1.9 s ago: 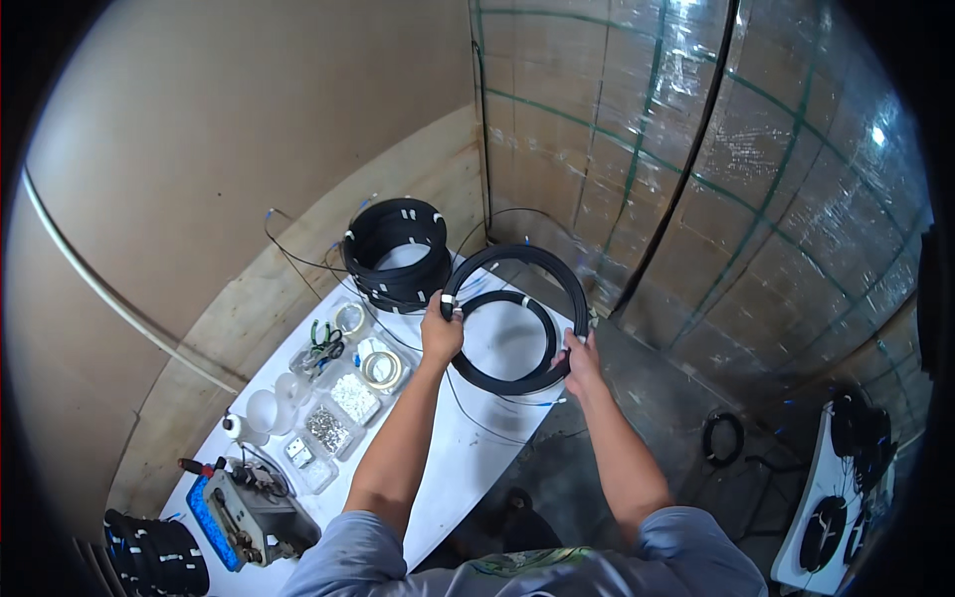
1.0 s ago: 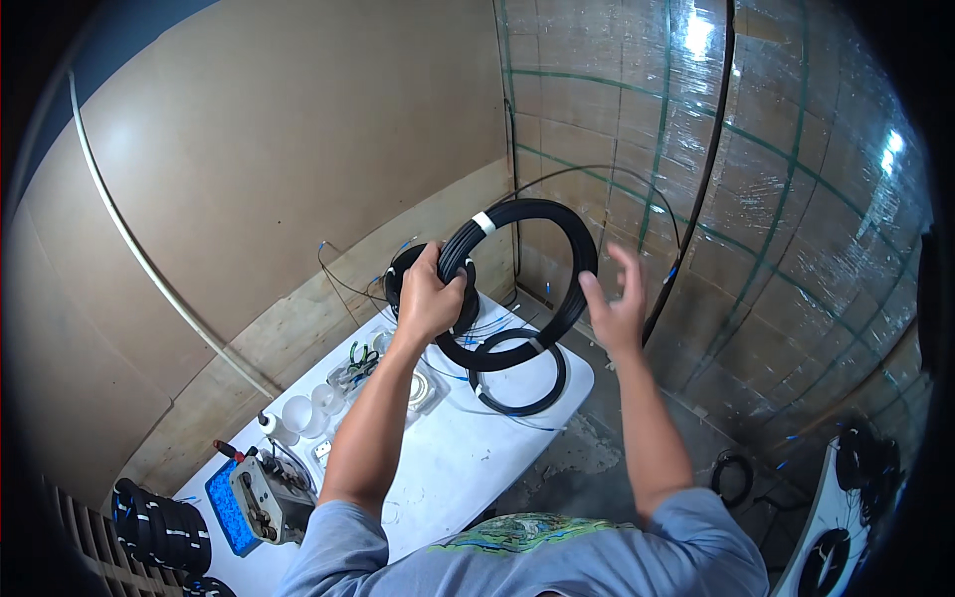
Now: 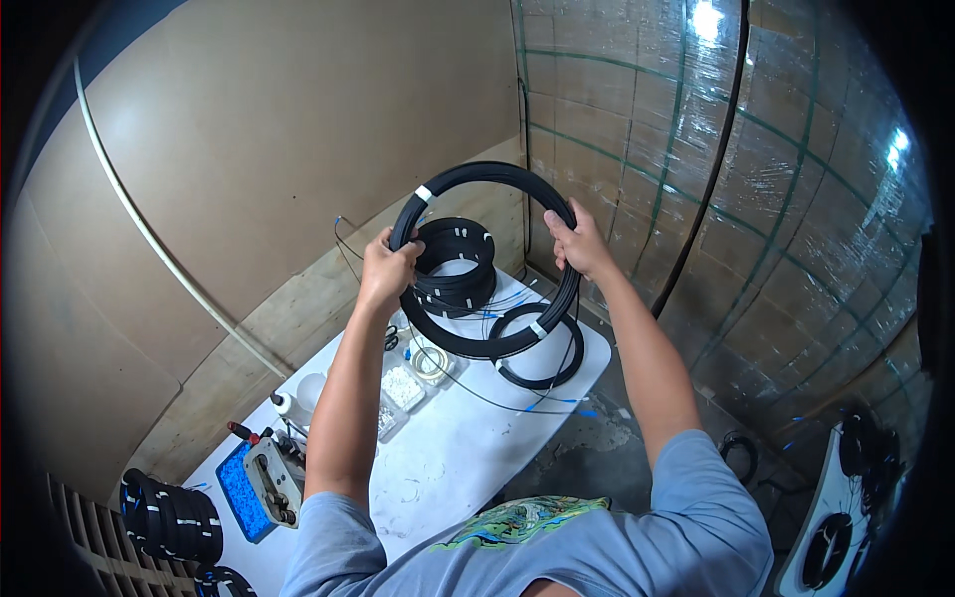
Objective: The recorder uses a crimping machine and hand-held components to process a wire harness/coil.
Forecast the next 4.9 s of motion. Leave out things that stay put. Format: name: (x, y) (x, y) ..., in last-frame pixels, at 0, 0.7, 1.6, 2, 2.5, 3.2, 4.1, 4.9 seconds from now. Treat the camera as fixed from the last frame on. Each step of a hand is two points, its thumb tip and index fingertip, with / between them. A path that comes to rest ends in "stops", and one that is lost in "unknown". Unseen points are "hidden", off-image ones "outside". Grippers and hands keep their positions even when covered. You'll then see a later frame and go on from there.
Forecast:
black cable coil with white tape bands: (485, 260) (482, 390) (480, 429) (480, 431) (474, 441) stops
cable-end connector with blue boot: (585, 413) (479, 503) (509, 526) (500, 543) (544, 537) (525, 552) (529, 568) (522, 574)
left hand: (422, 244)/(416, 237) (429, 390)/(419, 384) (432, 435)/(420, 425) (437, 434)/(419, 422) (427, 439)/(418, 434) (425, 427)/(416, 422) (424, 432)/(423, 428) (424, 433)/(418, 430)
right hand: (544, 210)/(549, 214) (521, 348)/(528, 357) (520, 405)/(520, 378) (519, 410)/(525, 384) (521, 435)/(531, 404) (518, 454)/(529, 433) (474, 414)/(479, 395) (481, 413)/(484, 400)

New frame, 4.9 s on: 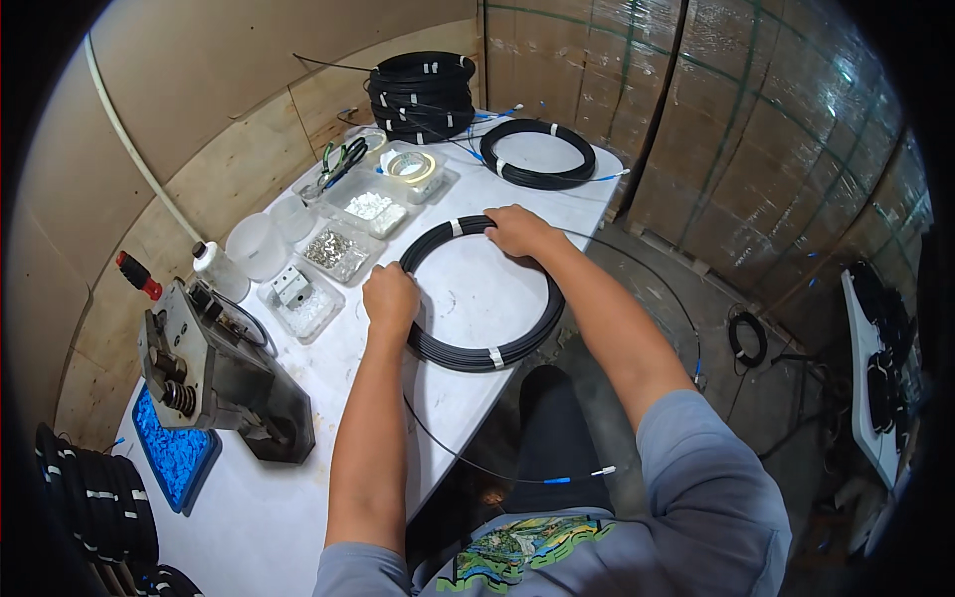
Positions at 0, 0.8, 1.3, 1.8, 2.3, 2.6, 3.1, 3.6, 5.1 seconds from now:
black cable coil with white tape bands: (480, 293) (482, 294) (481, 293) (478, 295) (469, 299) (473, 300) (473, 306) (479, 302) (471, 316)
cable-end connector with blue boot: (588, 475) (591, 455) (584, 461) (530, 479) (500, 427) (490, 436) (413, 404) hidden (311, 418)
left hand: (408, 275)/(398, 277) (409, 273)/(400, 272) (417, 269)/(408, 266) (424, 277)/(408, 274) (403, 298)/(389, 300) (405, 297)/(390, 299) (400, 297)/(390, 315) (378, 370)/(381, 360) (310, 423)/(308, 418)
right hand: (485, 235)/(484, 225) (549, 268)/(546, 231) (484, 240)/(480, 209) (450, 243)/(462, 228) (458, 254)/(452, 216) (407, 291)/(387, 271) (444, 250)/(449, 234) (454, 245)/(456, 227) (319, 413)/(304, 406)

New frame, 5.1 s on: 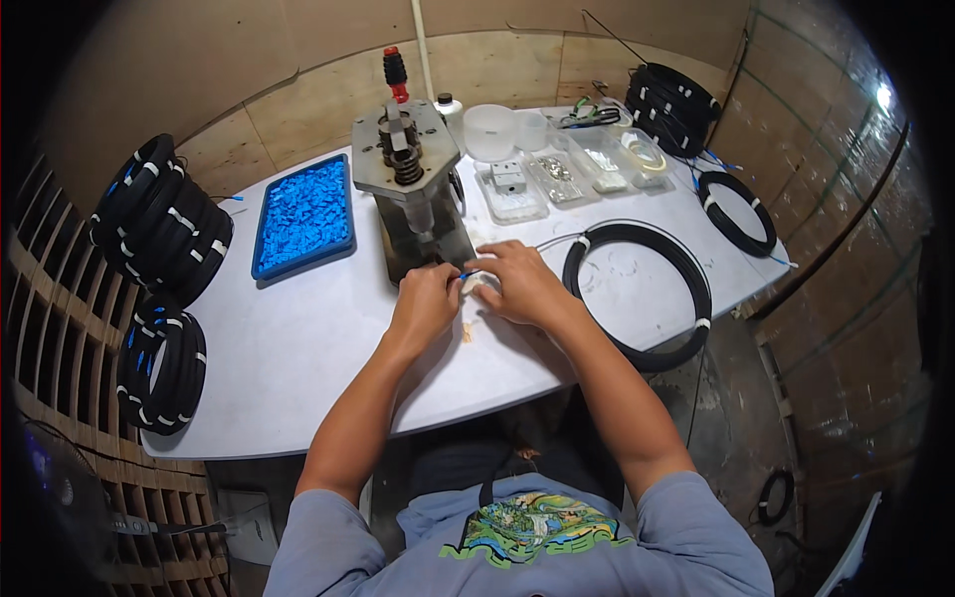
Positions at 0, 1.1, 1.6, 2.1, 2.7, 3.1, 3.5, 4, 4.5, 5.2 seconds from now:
cable-end connector with blue boot: (466, 275) (436, 269) stops
left hand: (457, 280)/(456, 276) (417, 276)/(423, 268) (410, 277)/(420, 272) (409, 279)/(417, 275) (411, 277)/(418, 272) (412, 275)/(419, 271) stops
right hand: (482, 273)/(474, 259) (471, 270)/(455, 260) (473, 278)/(451, 264) (476, 277)/(453, 262) (472, 273)/(463, 259) stops

